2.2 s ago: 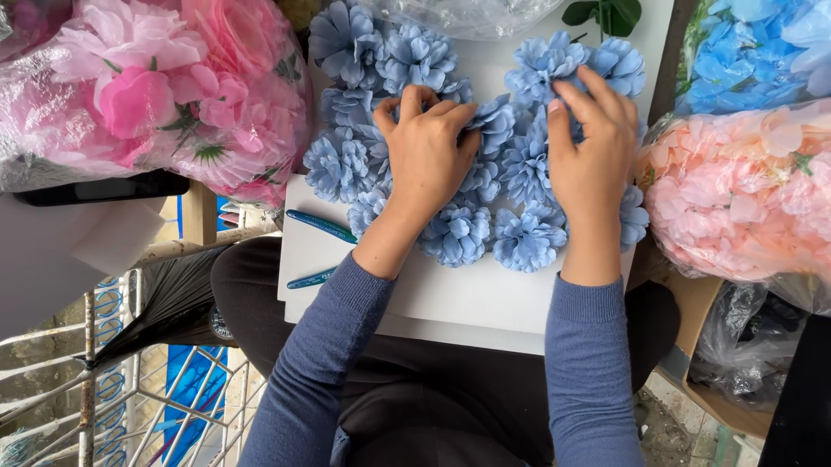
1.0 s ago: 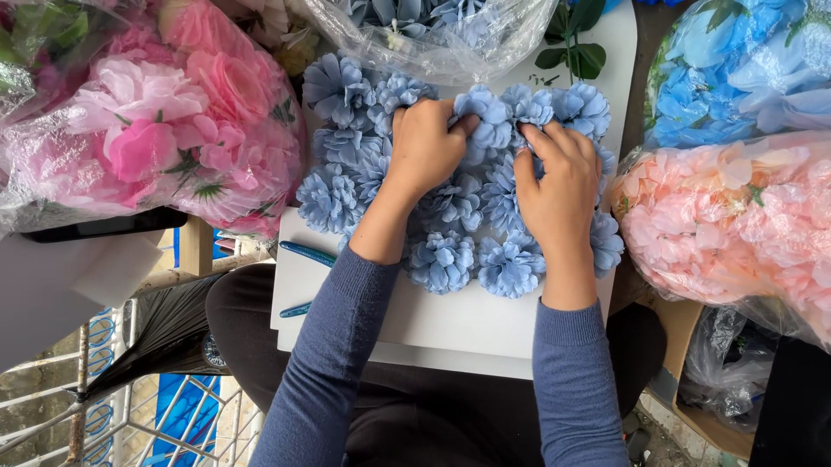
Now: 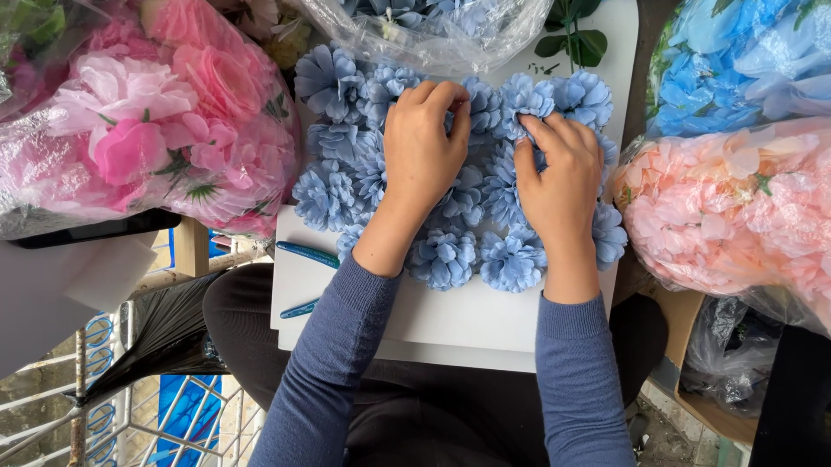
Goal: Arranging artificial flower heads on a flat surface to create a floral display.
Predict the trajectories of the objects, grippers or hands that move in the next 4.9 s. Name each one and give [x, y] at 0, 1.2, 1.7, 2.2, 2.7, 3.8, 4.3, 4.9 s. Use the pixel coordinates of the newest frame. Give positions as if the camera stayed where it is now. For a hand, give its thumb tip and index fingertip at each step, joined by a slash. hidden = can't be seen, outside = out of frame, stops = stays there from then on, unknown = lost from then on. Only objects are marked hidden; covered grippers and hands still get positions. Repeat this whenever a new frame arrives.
dusty blue ruffled flower head: [462, 197] [462, 197] [463, 201] [462, 201] [462, 180] [476, 194] [462, 194] [462, 194]
left hand: [461, 111]/[463, 102] [460, 174]/[440, 172] [461, 186]/[445, 167] [467, 193]/[462, 176] [462, 164]/[461, 154] [469, 200]/[464, 179] [463, 122]/[456, 90] [460, 121]/[459, 114]
right hand: [523, 143]/[523, 120] [468, 176]/[472, 168] [481, 172]/[473, 169] [483, 171]/[477, 173] [499, 152]/[487, 150] [503, 152]/[489, 147] stops

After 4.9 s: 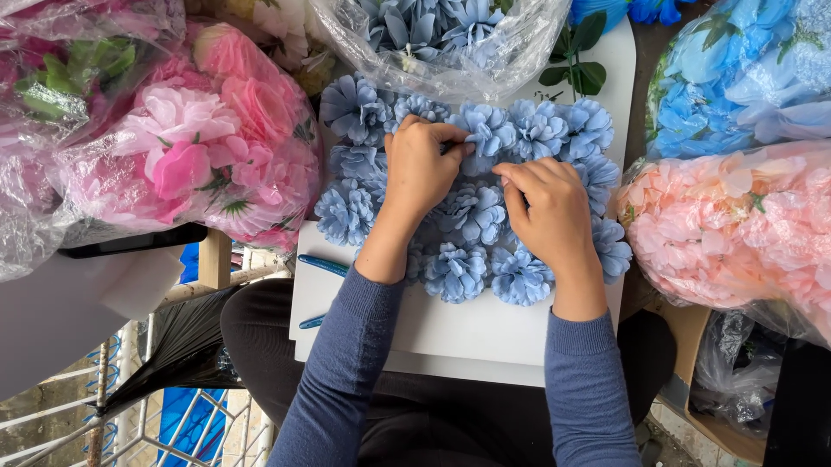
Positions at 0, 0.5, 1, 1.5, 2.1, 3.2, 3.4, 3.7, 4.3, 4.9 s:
dusty blue ruffled flower head: [417, 110] [417, 110] [417, 110] [417, 110] [427, 124] [421, 126] [421, 132] [423, 127] [424, 124] [412, 120]
left hand: [467, 149]/[466, 142] [460, 156]/[468, 149] [469, 144]/[469, 136] [465, 144]/[466, 138] [418, 125]/[404, 121] [421, 137]/[395, 135] [399, 144]/[396, 135] [402, 138]/[402, 134] [405, 127]/[387, 116] [414, 207]/[431, 165]
right hand: [512, 174]/[495, 170] [510, 174]/[496, 169] [533, 166]/[530, 146] [526, 172]/[523, 144] [528, 176]/[527, 145] [489, 174]/[474, 149] [488, 175]/[475, 150] [488, 174]/[476, 150] [502, 170]/[487, 160] [547, 156]/[536, 147]

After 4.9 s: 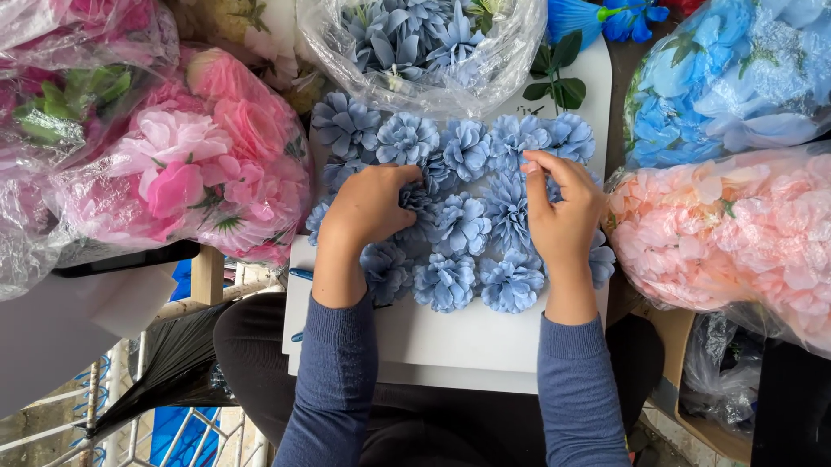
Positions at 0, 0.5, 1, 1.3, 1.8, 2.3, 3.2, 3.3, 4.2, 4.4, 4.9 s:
left hand: [406, 217]/[422, 176] [399, 213]/[408, 195] [390, 192]/[396, 180] [396, 204]/[400, 189] [419, 185]/[404, 177] [468, 165]/[471, 140] [457, 151]/[460, 146] [453, 140]/[457, 134] [396, 126]/[396, 130] [440, 174]/[435, 172] [461, 225]/[450, 204]
right hand: [533, 164]/[522, 156] [533, 160]/[520, 152] [534, 158]/[522, 151] [534, 157]/[522, 150] [541, 156]/[529, 149] [547, 161]/[536, 137] [573, 160]/[559, 133] [571, 162]/[557, 135] [525, 158]/[510, 149] [541, 155]/[519, 153] [614, 146]/[574, 141]

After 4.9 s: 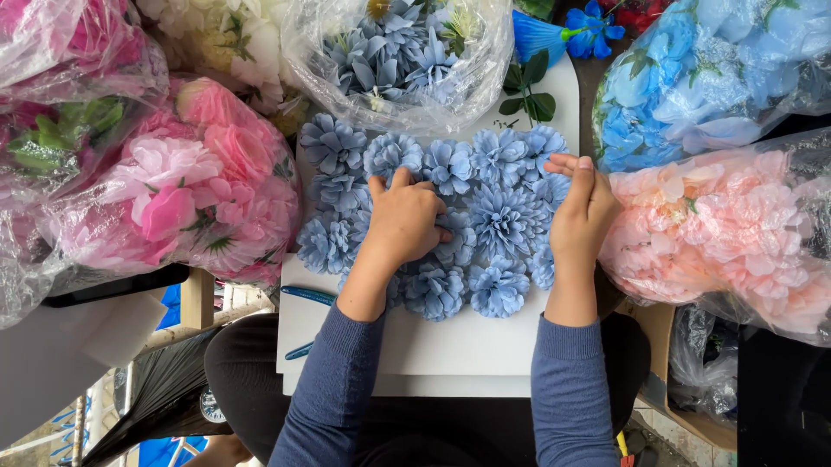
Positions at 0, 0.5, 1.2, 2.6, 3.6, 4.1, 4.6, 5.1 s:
left hand: [447, 240]/[436, 221] [450, 196]/[451, 181] [442, 184]/[440, 184] [448, 187]/[444, 184] [447, 183]/[444, 184] [446, 171]/[440, 183] [443, 159]/[440, 165] [440, 161]/[437, 166]
right hand: [585, 163]/[549, 159] [591, 161]/[557, 156] [585, 162]/[553, 158] [566, 166]/[538, 164] [559, 166]/[536, 164] [524, 169]/[513, 163] stops

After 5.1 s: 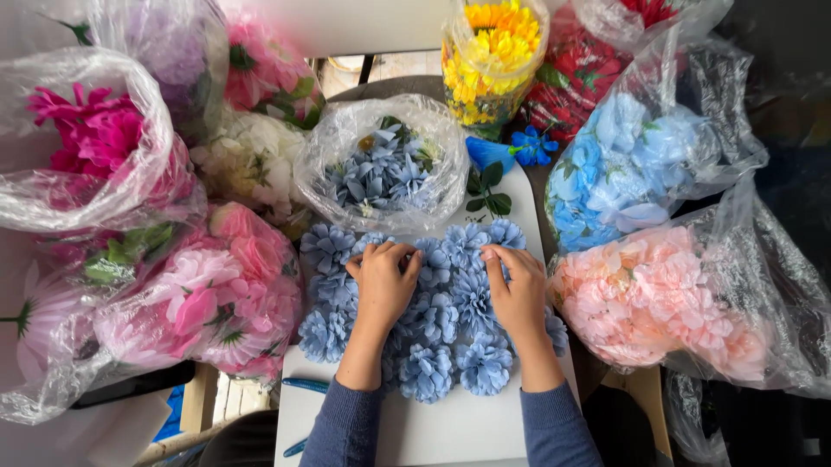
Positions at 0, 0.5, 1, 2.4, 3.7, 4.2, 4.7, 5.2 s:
spiky blue dahlia head: [473, 298] [473, 298] [473, 298] [473, 298] [473, 298] [473, 298] [501, 292] [484, 271]
left hand: [418, 252]/[417, 256] [411, 249]/[416, 256] [421, 262]/[424, 258] [399, 245]/[401, 223] [402, 263]/[396, 262] [459, 278]/[464, 275] [477, 314]/[482, 281] [479, 287]/[465, 276]
right hand: [488, 253]/[481, 248] [481, 265]/[472, 259] [469, 277]/[467, 269] [514, 256]/[502, 245] [479, 276]/[482, 264] [525, 247]/[519, 241] [524, 255]/[521, 239] [512, 272]/[522, 229]

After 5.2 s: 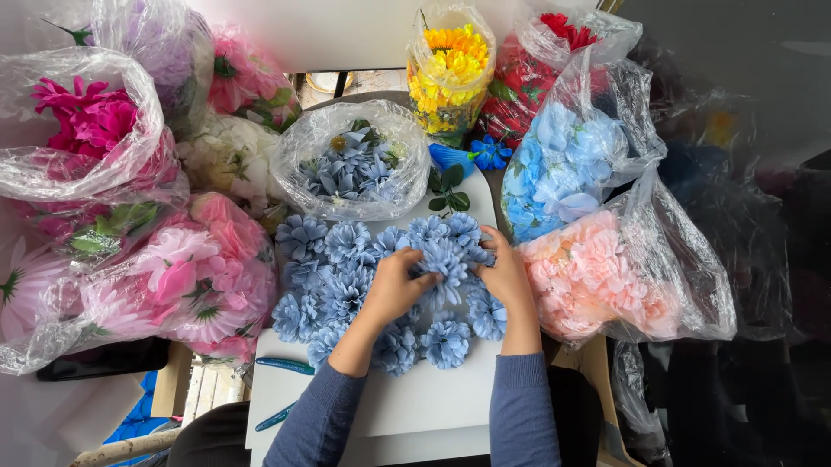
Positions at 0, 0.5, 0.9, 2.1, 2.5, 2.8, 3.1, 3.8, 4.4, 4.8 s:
spiky blue dahlia head: [443, 265] [434, 235] [429, 234] [437, 240] [441, 241] [438, 241] [439, 242] [422, 238] [472, 227] [482, 236]
dusty blue ruffled flower head: [462, 230] [462, 230] [462, 230] hidden hidden hidden hidden [468, 229] [523, 223] [518, 218]
green leaf sprig: [447, 191] [447, 191] [447, 191] [447, 191] [448, 192] [476, 170] [485, 179] stops
left hand: [439, 279]/[426, 270] [422, 248]/[420, 238] [422, 249]/[420, 239] [428, 254]/[427, 242] [429, 254]/[427, 243] [429, 254]/[426, 243] [430, 255]/[426, 247] [421, 247]/[419, 236] [467, 237]/[461, 228] [468, 244]/[466, 237]
right hand: [472, 269]/[481, 230] [466, 236]/[473, 231] [472, 242]/[476, 242] [493, 245]/[490, 230] [484, 269]/[475, 254] [496, 253]/[491, 236] [486, 252]/[485, 242] [477, 234]/[467, 228] [534, 227]/[531, 212] [529, 224]/[526, 211]

